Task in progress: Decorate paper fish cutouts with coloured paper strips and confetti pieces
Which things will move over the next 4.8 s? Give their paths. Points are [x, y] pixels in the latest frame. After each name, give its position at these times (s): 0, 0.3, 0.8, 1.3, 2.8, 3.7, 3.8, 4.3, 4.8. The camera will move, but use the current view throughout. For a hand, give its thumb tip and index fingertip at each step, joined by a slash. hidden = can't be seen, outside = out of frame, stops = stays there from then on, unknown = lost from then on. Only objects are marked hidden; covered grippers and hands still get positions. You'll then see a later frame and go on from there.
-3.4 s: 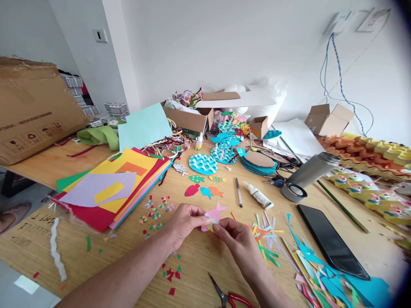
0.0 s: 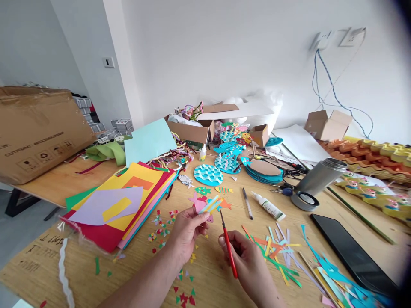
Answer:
pink paper fish: [202, 209] [204, 210] [209, 219] [218, 230] [223, 229] [211, 235] [209, 230] [207, 222] [209, 225]
red-handled scissors: [229, 246] [241, 236] [254, 230] [266, 232] [252, 237] [254, 252] [259, 246] [234, 249] [231, 251]
yellow paper strip: [215, 206] [219, 208] hidden hidden hidden [223, 223] [220, 216] [216, 208] [219, 211]
left hand: [212, 214]/[211, 215] [213, 215]/[212, 218] [214, 219]/[217, 217] [218, 227]/[224, 225] [232, 241]/[227, 235] [216, 223]/[214, 216] [213, 218]/[210, 211] [210, 216]/[205, 204] [213, 219]/[207, 206]
right hand: [216, 239]/[222, 251] [235, 229]/[229, 241] [247, 226]/[233, 232] [254, 227]/[243, 231] [231, 235]/[238, 228] [233, 245]/[241, 230] [238, 239]/[246, 228] [217, 243]/[228, 261] [217, 244]/[227, 266]

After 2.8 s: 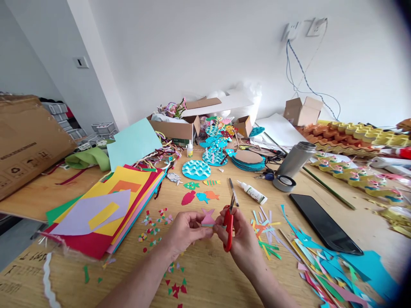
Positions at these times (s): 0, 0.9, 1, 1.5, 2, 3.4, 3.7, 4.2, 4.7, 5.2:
pink paper fish: [208, 219] [197, 226] [195, 222] [192, 214] [194, 217] [195, 219] stops
red-handled scissors: [230, 222] [232, 234] [237, 228] [217, 235] [215, 237] stops
yellow paper strip: hidden [208, 214] [204, 207] [200, 200] [203, 203] [206, 211] [206, 212] [207, 210] stops
left hand: [215, 229]/[213, 224] [201, 215]/[200, 208] [197, 210]/[195, 204] [194, 209]/[190, 199] [197, 211]/[192, 200] [198, 214]/[195, 202] stops
right hand: [215, 224]/[222, 216] [216, 232]/[222, 218] [221, 226]/[227, 215] [202, 233]/[214, 247] [201, 233]/[213, 252] [204, 233]/[212, 256] stops

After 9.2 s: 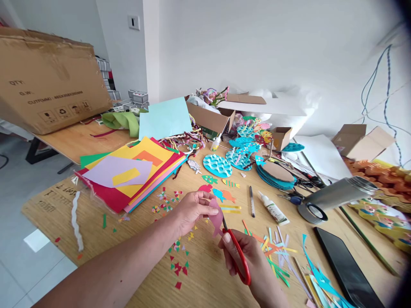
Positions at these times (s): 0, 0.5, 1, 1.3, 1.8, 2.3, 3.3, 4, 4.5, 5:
pink paper fish: [216, 216] [217, 218] [216, 218] [216, 218] [216, 218] [216, 221] [215, 222] [214, 218] [213, 208] [217, 215]
red-handled scissors: [232, 240] [231, 239] [232, 239] [232, 239] [232, 239] [232, 240] [231, 240] [237, 240] [223, 284] [224, 287]
yellow paper strip: [231, 208] [231, 209] [231, 209] [232, 209] [232, 210] [232, 213] [232, 214] [221, 232] stops
left hand: [221, 212]/[216, 199] [221, 211]/[217, 199] [221, 212]/[217, 199] [221, 212]/[217, 200] [222, 213]/[218, 200] [220, 216]/[218, 202] [221, 218]/[218, 203] [220, 213]/[217, 200] [217, 205]/[212, 197] [222, 216]/[219, 210]
right hand: [221, 231]/[220, 250] [222, 233]/[222, 253] [221, 233]/[222, 253] [220, 232]/[221, 251] [220, 232]/[221, 250] [220, 233]/[223, 252] [220, 233]/[221, 253] [222, 233]/[235, 251] [238, 300]/[234, 297] [248, 223]/[235, 222]

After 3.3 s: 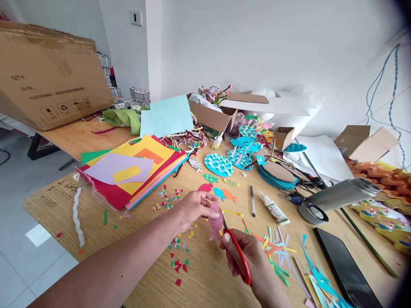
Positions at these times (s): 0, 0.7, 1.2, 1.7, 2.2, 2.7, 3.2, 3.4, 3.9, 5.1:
pink paper fish: [216, 221] [215, 216] [214, 207] [218, 214] [233, 235] [232, 234] [236, 226] [235, 225] [230, 223] [216, 198]
red-handled scissors: [232, 239] [237, 238] [222, 282] stops
yellow paper strip: [232, 213] [222, 231] stops
left hand: [222, 217]/[219, 202] [221, 211]/[218, 199] [219, 204]/[213, 196] [224, 215]/[220, 209] [236, 244]/[234, 241] [229, 229]/[234, 215] [228, 229]/[231, 214] [227, 231]/[232, 216] [230, 224]/[228, 212] [218, 200]/[214, 194]
right hand: [220, 232]/[221, 251] [222, 232]/[235, 249] [237, 298]/[233, 295] [249, 222]/[236, 221] [244, 233]/[235, 212] [241, 230]/[240, 211] [233, 230]/[234, 212] [233, 231]/[235, 212] [238, 231]/[236, 214] [229, 225]/[225, 228]

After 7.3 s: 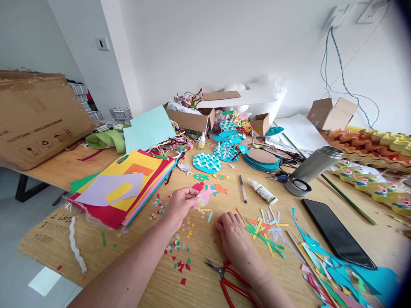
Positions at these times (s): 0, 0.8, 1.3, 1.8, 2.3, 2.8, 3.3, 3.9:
pink paper fish: [203, 197] [210, 207] [214, 209] stops
left hand: [205, 199]/[201, 196] [211, 208]/[210, 204] [215, 210]/[214, 208] [214, 210]/[212, 208] [218, 213]/[217, 212] [219, 212]/[215, 211] [218, 210]/[214, 211] [215, 209]/[215, 208]
right hand: [221, 224]/[218, 230] [220, 213]/[224, 210] [219, 213]/[218, 216] [222, 212]/[222, 220] [218, 213]/[219, 219] [217, 213]/[218, 219] [217, 213]/[217, 219] [216, 213]/[218, 227]

